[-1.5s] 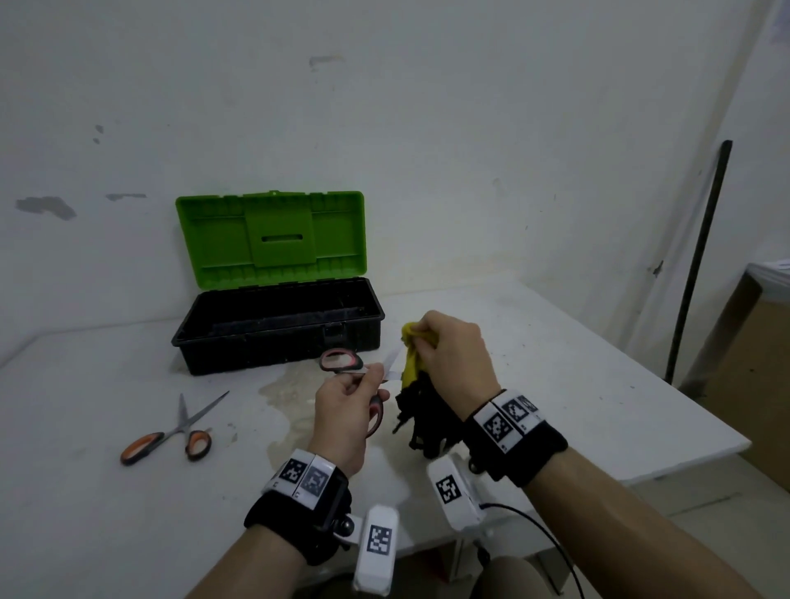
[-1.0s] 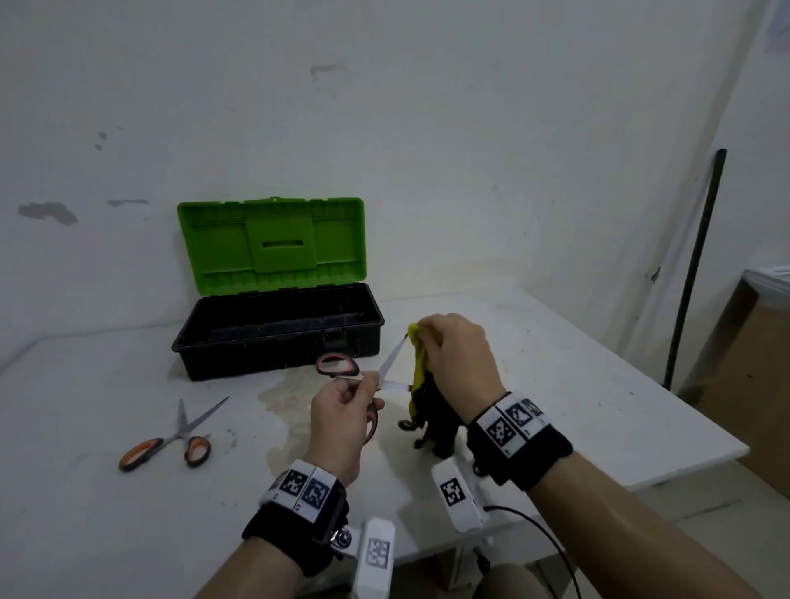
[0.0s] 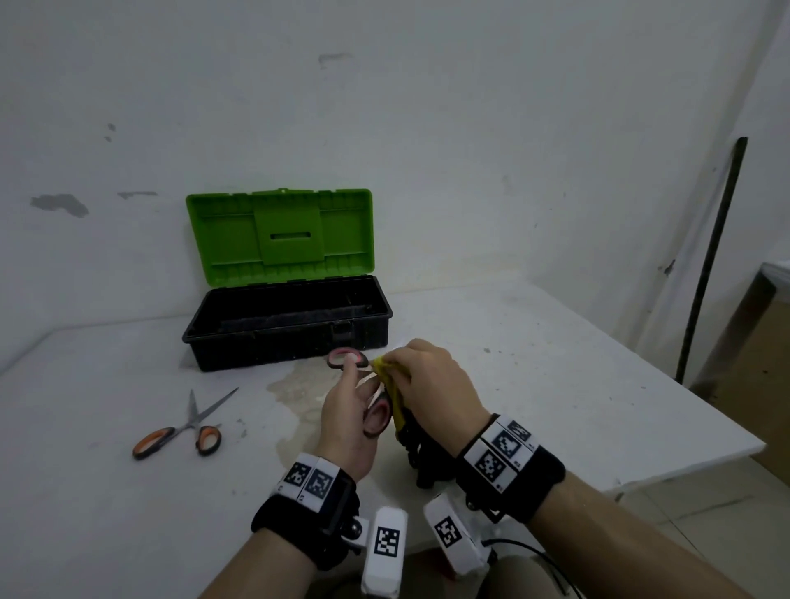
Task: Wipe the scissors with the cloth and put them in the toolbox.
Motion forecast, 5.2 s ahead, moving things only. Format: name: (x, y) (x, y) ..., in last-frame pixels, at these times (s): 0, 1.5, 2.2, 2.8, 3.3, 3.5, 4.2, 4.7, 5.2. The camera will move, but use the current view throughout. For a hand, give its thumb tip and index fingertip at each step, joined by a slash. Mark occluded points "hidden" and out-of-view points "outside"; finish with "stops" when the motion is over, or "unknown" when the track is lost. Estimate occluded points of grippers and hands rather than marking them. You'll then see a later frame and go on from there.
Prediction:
red-and-black-handled scissors: (369, 374) (381, 374) (372, 390) (372, 386) (374, 380) (380, 383) (394, 369) (401, 347) (383, 342)
yellow-and-black cloth: (412, 432) (426, 462) (425, 462) (425, 458) (471, 400) (475, 390) (490, 372) stops
left hand: (356, 355)/(378, 363) (364, 363)/(386, 363) (355, 371)/(378, 372) (351, 367)/(374, 368) (347, 358)/(365, 363) (358, 361)/(372, 365) (361, 355)/(381, 356) (346, 353)/(351, 348) (375, 368)/(379, 376)
right hand: (386, 362)/(379, 365) (384, 408)/(373, 416) (384, 409)/(377, 412) (383, 399)/(375, 405) (451, 339)/(449, 341) (466, 331)/(463, 331) (418, 392)/(430, 420) (419, 364)/(420, 385) (394, 351)/(396, 377)

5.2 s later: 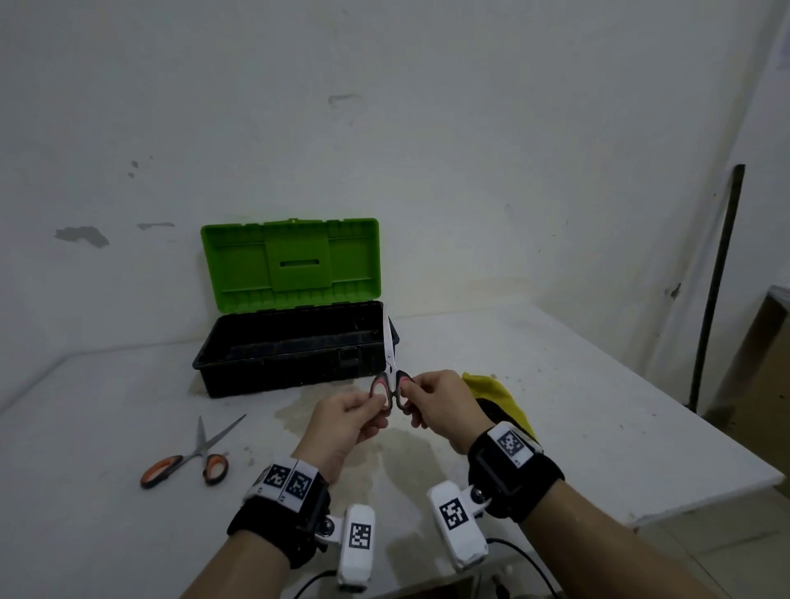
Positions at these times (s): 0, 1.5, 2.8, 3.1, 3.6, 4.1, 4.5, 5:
orange-and-grey-handled scissors: (202, 451) (202, 451) (202, 451) (202, 451) (217, 430) (341, 397) (370, 415) (381, 417)
yellow-and-black cloth: (496, 400) (496, 400) (496, 400) (484, 400) (463, 401) (421, 423) (420, 442) (422, 448)
left hand: (382, 396)/(386, 404) (207, 344)/(224, 347) (196, 412)/(183, 410) (183, 463)/(173, 462) (202, 438)/(199, 448) (332, 403)/(340, 416) (370, 418)/(372, 429) (388, 415)/(377, 433)
right hand: (401, 379)/(403, 405) (276, 348)/(301, 344) (364, 356)/(375, 358) (462, 381)/(470, 376) (463, 383)/(477, 389) (415, 371)/(407, 378) (394, 396)/(400, 391) (391, 402)/(389, 395)

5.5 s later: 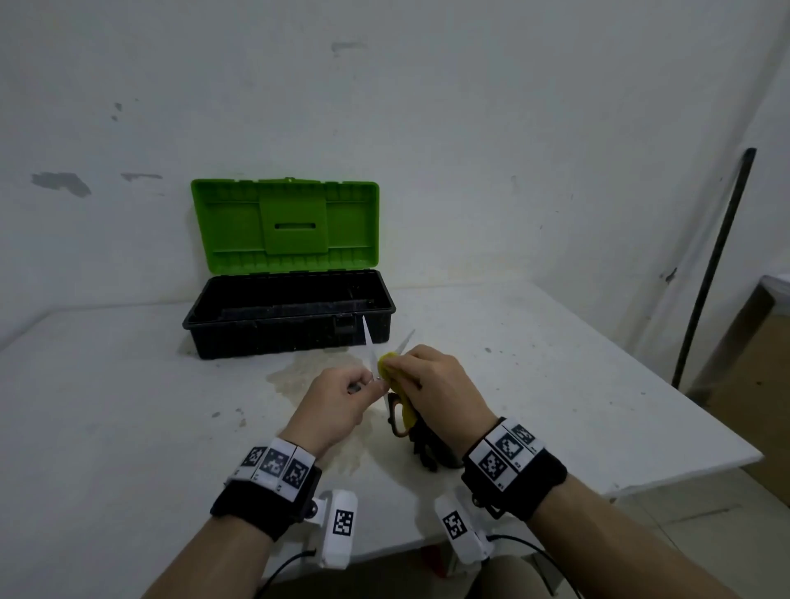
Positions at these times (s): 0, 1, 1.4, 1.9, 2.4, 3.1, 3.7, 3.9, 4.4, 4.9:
orange-and-grey-handled scissors: (379, 382) (380, 384) (379, 384) (382, 380) (380, 381) (381, 379) (373, 377) (375, 375) (366, 368) (361, 375)
yellow-and-black cloth: (417, 424) (414, 419) (417, 415) (424, 403) (426, 427) (421, 409) (421, 398) (420, 401) (410, 410) (403, 416)
left hand: (386, 380)/(371, 400) (388, 384)/(372, 402) (385, 383)/(373, 398) (388, 385)/(375, 402) (386, 385)/(377, 399) (387, 384)/(370, 399) (363, 385)/(365, 387) (366, 378)/(361, 368) (351, 349)/(357, 357) (361, 364)/(369, 375)
right hand: (392, 374)/(384, 371) (394, 370)/(384, 368) (399, 360)/(390, 363) (411, 354)/(408, 348) (397, 373)/(386, 362) (403, 358)/(394, 349) (408, 347)/(403, 340) (406, 350)/(398, 343) (393, 359)/(386, 348) (378, 358)/(374, 359)

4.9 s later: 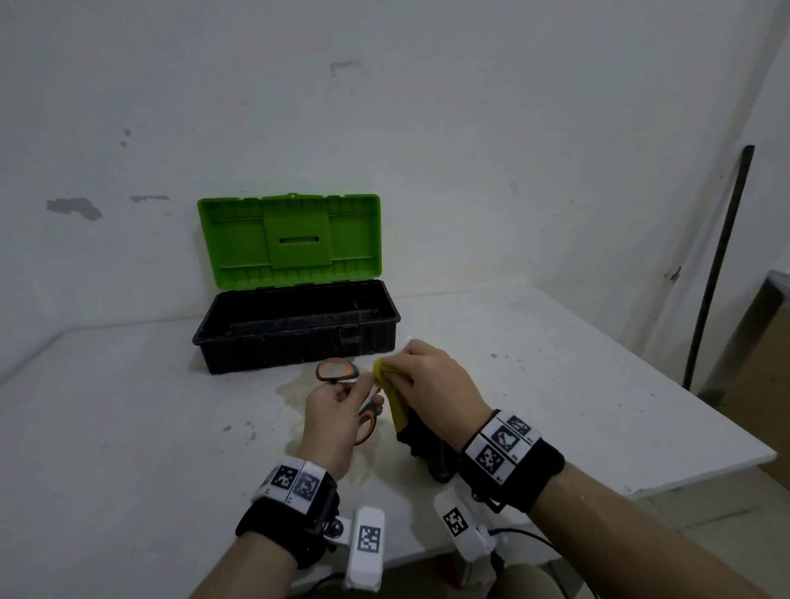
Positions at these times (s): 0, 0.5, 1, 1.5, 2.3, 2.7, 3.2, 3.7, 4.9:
orange-and-grey-handled scissors: (368, 385) (374, 385) (377, 385) (381, 382) (381, 382) (386, 383) (385, 382) (382, 387) (371, 395)
yellow-and-black cloth: (411, 425) (418, 429) (417, 428) (422, 421) (416, 426) (417, 416) (418, 422) (415, 430) (409, 459)
left hand: (367, 374)/(376, 385) (370, 372)/(380, 383) (375, 370)/(383, 386) (376, 369)/(384, 383) (370, 369)/(382, 383) (378, 370)/(385, 383) (377, 369)/(388, 384) (378, 371)/(392, 386) (356, 370)/(388, 372)
right hand: (385, 368)/(381, 369) (392, 368)/(387, 369) (391, 363)/(392, 365) (398, 354)/(399, 355) (395, 371)/(388, 370) (401, 354)/(395, 361) (400, 364)/(396, 369) (398, 365)/(392, 373) (376, 388)/(370, 393)

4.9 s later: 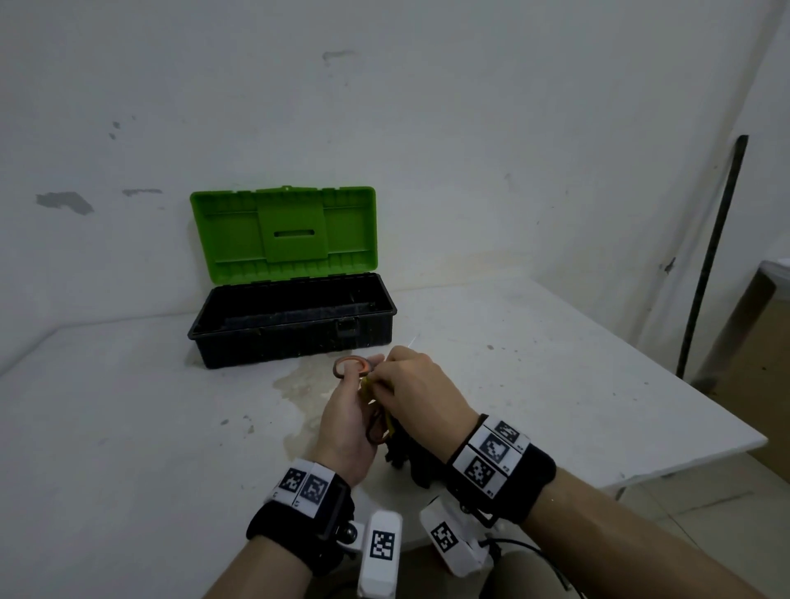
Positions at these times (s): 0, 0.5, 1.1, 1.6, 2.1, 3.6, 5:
orange-and-grey-handled scissors: (369, 387) (372, 388) (382, 386) (378, 397) (370, 391) (371, 374) (348, 358)
yellow-and-black cloth: (407, 450) (412, 451) (421, 442) (421, 447) (423, 468) (427, 434) (430, 443)
left hand: (353, 363)/(386, 365) (353, 366)/(385, 368) (352, 360)/(377, 364) (360, 360)/(389, 369) (358, 365)/(391, 377) (363, 396)/(371, 378) (349, 362)/(352, 374)
right hand: (373, 379)/(367, 385) (382, 374)/(376, 381) (390, 374)/(385, 377) (387, 387)/(384, 392) (377, 415)/(374, 426) (401, 369)/(399, 369) (406, 381)/(413, 364)

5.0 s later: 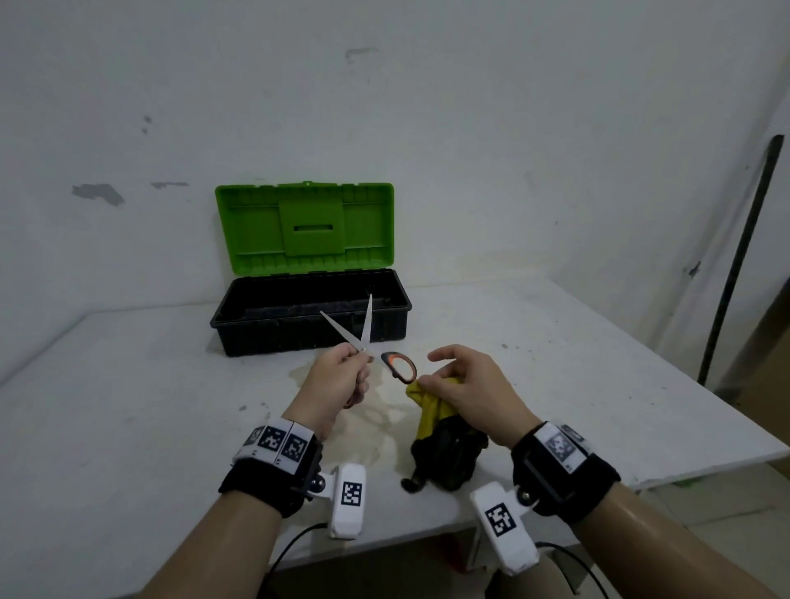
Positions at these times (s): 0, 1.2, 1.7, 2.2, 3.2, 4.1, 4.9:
orange-and-grey-handled scissors: (363, 350) (394, 375) (393, 375) (387, 373) (396, 382) (393, 389) (403, 365)
yellow-and-black cloth: (442, 436) (453, 391) (441, 396) (438, 401) (434, 422) (451, 405) (447, 410)
left hand: (364, 353)/(367, 365) (398, 377)/(390, 398) (400, 380)/(388, 397) (390, 377)/(383, 395) (402, 389)/(388, 406) (388, 399)/(395, 404) (397, 378)/(374, 348)
right hand: (419, 374)/(427, 358) (430, 336)/(423, 333) (420, 347)/(413, 350) (414, 359)/(410, 359) (405, 363)/(404, 373) (435, 341)/(429, 344) (427, 349)/(420, 348)

